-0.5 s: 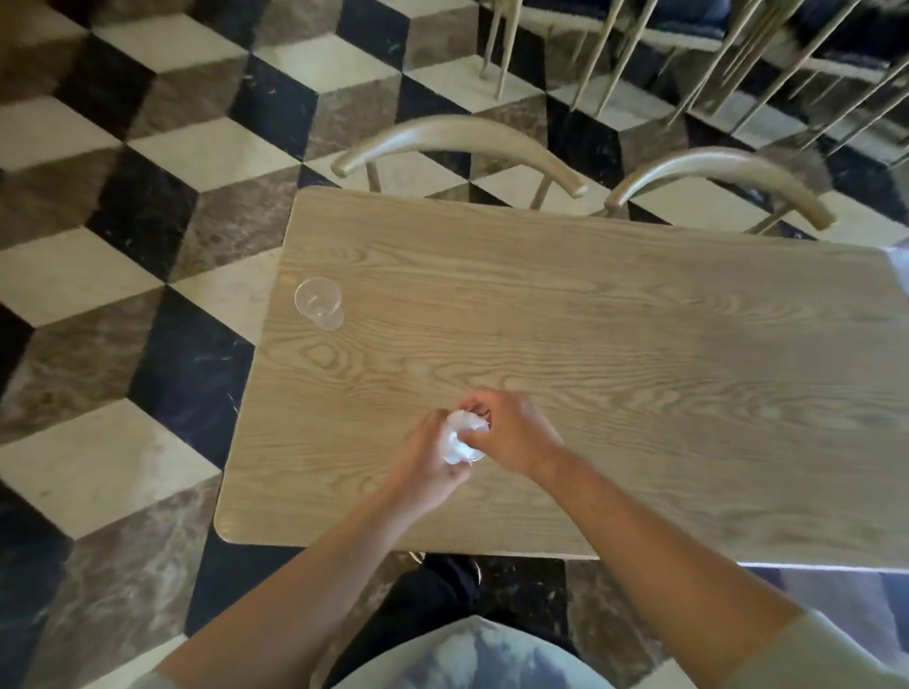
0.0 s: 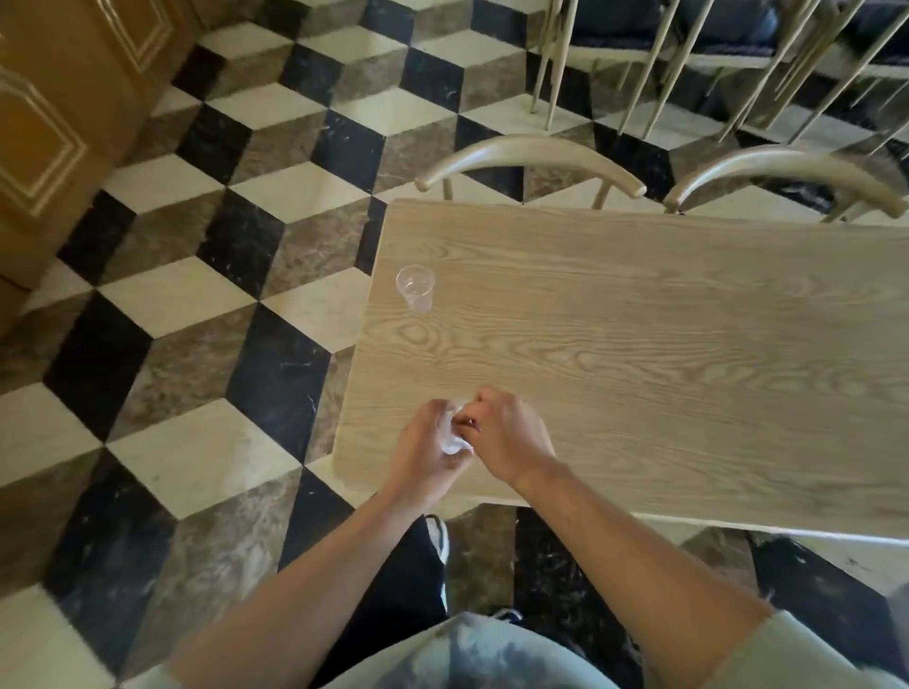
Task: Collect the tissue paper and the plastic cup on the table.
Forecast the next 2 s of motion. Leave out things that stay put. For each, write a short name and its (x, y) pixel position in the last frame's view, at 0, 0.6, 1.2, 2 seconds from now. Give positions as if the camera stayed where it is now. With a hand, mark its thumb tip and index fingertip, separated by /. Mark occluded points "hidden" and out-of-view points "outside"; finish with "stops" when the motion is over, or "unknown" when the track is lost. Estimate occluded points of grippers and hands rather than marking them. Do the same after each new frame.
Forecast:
plastic cup stuffed with white tissue: (453, 432) (321, 322) (298, 304) (387, 316)
empty clear plastic cup: (416, 287) (398, 284) (336, 306) (423, 320)
left hand: (471, 451)/(468, 419) (318, 338)/(323, 312) (305, 314)/(307, 293) (392, 335)/(408, 289)
right hand: (458, 422)/(457, 430) (363, 268)/(363, 263) (310, 299)/(322, 306) (392, 326)/(398, 312)

